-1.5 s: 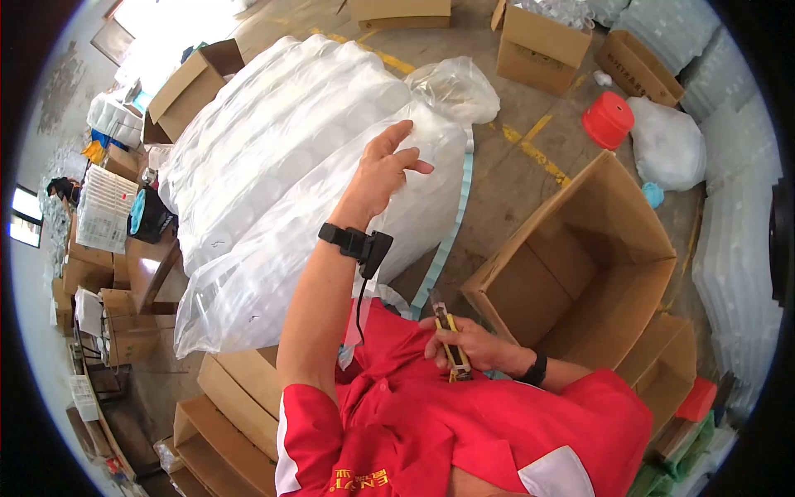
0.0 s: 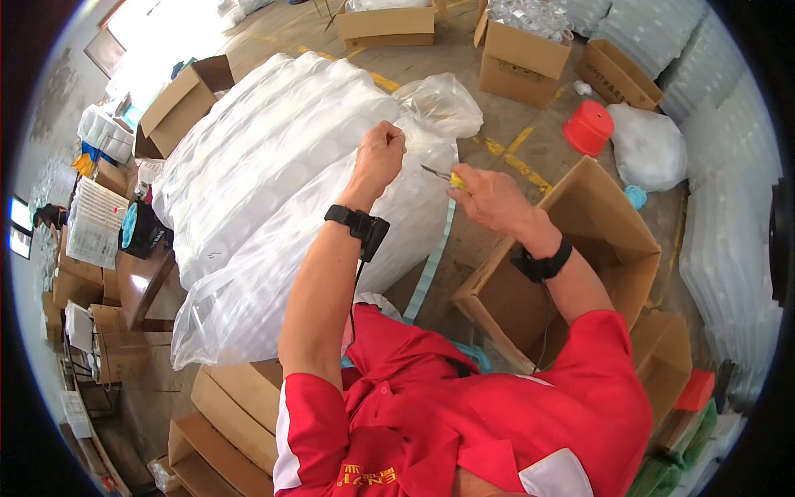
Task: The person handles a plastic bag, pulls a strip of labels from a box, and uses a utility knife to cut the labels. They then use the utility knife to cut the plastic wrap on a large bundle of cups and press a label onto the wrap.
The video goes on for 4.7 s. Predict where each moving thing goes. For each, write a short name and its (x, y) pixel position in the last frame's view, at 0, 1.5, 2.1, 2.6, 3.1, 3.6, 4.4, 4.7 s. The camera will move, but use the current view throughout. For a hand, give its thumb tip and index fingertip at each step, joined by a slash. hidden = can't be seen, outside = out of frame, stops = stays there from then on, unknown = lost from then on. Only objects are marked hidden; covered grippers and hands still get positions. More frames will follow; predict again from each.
yellow and black utility knife: (462, 184) (458, 120) (472, 117) (441, 123) (447, 122) (449, 120) (444, 123) (461, 125)
left hand: (401, 138)/(402, 139) (413, 158)/(405, 154) (388, 169)/(383, 149) (395, 175)/(388, 151) (410, 177)/(405, 149) (424, 171)/(410, 143) (420, 146)/(415, 142) (414, 148)/(412, 143)
right hand: (452, 192)/(461, 176) (446, 124)/(450, 118) (457, 121)/(459, 110) (449, 130)/(429, 105) (441, 126)/(438, 109) (439, 123)/(437, 110) (432, 125)/(431, 113) (441, 129)/(444, 117)

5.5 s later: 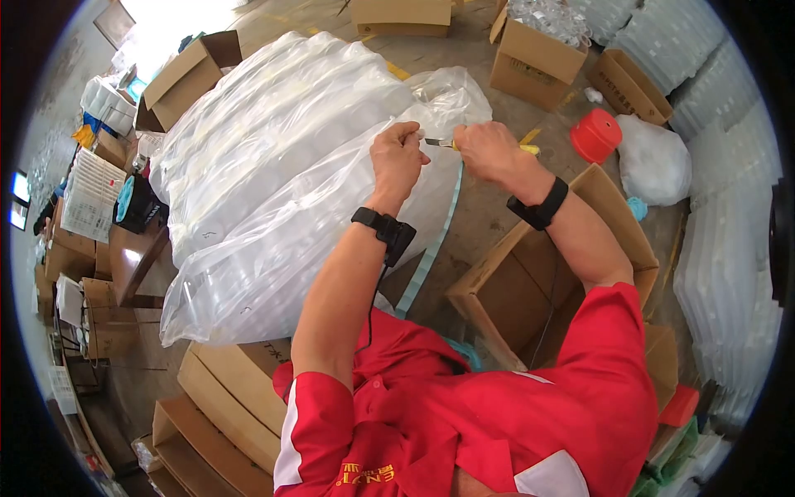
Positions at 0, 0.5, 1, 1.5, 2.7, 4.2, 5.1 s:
yellow and black utility knife: (479, 145) (482, 135) (478, 130) (486, 128) (486, 131) (436, 85) (354, 279)
strip of clear tape: (421, 135) (422, 136) (423, 135) (423, 134) (419, 133) hidden (293, 391)
large clear plastic bag of cups: (325, 230) (325, 232) (323, 233) (324, 233) (325, 232) (318, 229) (302, 252)
left hand: (417, 134)/(418, 127) (417, 135)/(419, 128) (416, 134)/(421, 129) (415, 135)/(419, 127) (413, 132)/(415, 125) (377, 317)/(384, 290) (249, 410)/(251, 377)
right hand: (468, 146)/(470, 143) (462, 141)/(466, 143) (458, 136)/(460, 138) (476, 135)/(473, 137) (471, 136)/(474, 138) (423, 96)/(431, 94) (330, 295)/(323, 284)

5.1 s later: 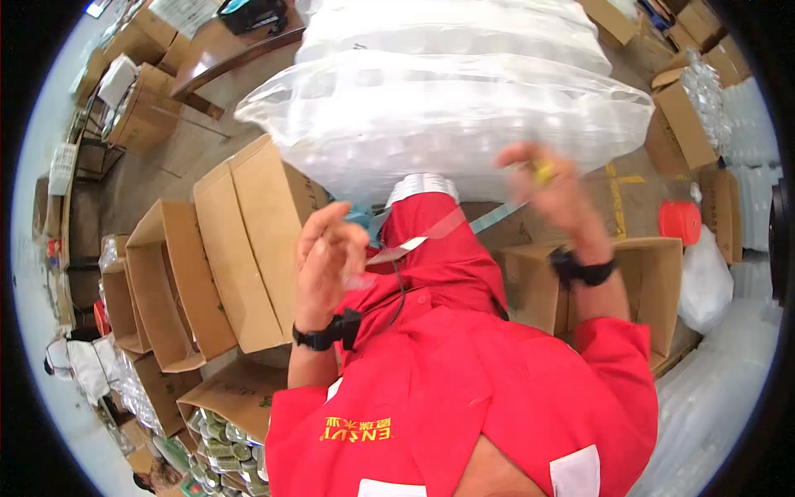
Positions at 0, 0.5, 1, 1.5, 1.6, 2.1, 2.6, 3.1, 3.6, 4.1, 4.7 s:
yellow and black utility knife: (544, 174) (369, 248) (365, 206) (377, 222) (384, 211) (369, 224) (393, 196) (377, 220) (379, 227) (391, 219) (384, 252)
strip of clear tape: (404, 246) (311, 262) (351, 244) (337, 232) (349, 228) (349, 234) (346, 228) (354, 255) (349, 228) (355, 228) (366, 244)
left hand: (327, 242)/(347, 206) (281, 242)/(262, 214) (351, 243)/(335, 209) (304, 220)/(307, 200) (324, 222)/(331, 212) (344, 226)/(336, 203) (339, 237)/(323, 210) (350, 254)/(330, 218) (342, 243)/(342, 217) (354, 239)/(361, 236) (368, 243)/(371, 222)
right hand: (511, 172)/(504, 158) (349, 270)/(339, 257) (341, 223)/(333, 203) (351, 243)/(339, 215) (362, 228)/(348, 202) (358, 228)/(351, 218) (366, 199)/(370, 171) (355, 227)/(345, 188) (354, 237)/(349, 212) (366, 228)/(363, 198) (375, 260)/(373, 243)

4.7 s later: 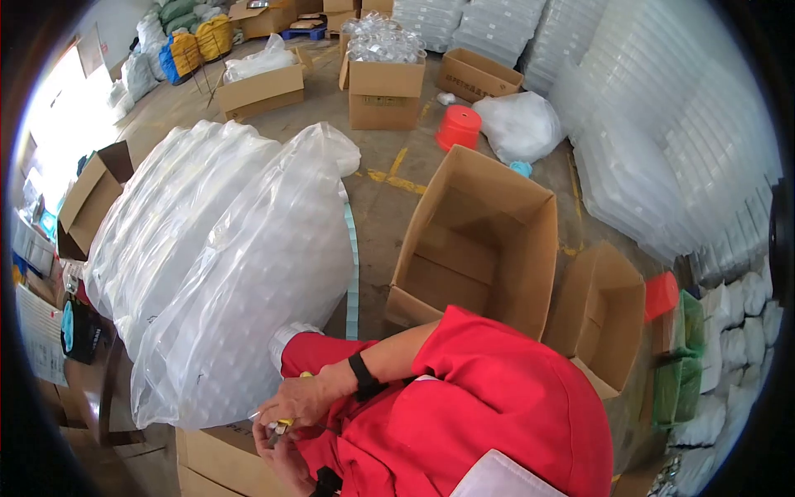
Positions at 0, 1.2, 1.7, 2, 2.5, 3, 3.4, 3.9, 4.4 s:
yellow and black utility knife: (283, 422) (279, 403) (285, 395) (287, 398) (282, 394) (282, 384) (287, 385) (296, 378) (358, 251)
strip of clear tape: (272, 429) (270, 413) hidden hidden hidden hidden (278, 413) (283, 401) (333, 264)
left hand: (273, 426)/(263, 414) (269, 421)/(241, 413) (277, 419)/(256, 401) (273, 420)/(265, 408) (275, 418)/(252, 409) (285, 412)/(265, 399) (277, 414)/(263, 402) (285, 403)/(258, 391) (289, 407)/(263, 391)
right hand: (285, 431)/(271, 425) (277, 421)/(247, 407) (277, 417)/(265, 413) (280, 419)/(276, 420) (275, 415)/(282, 414) (266, 400)/(276, 403) (272, 400)/(281, 404) (289, 400)/(288, 397) (339, 265)/(336, 266)

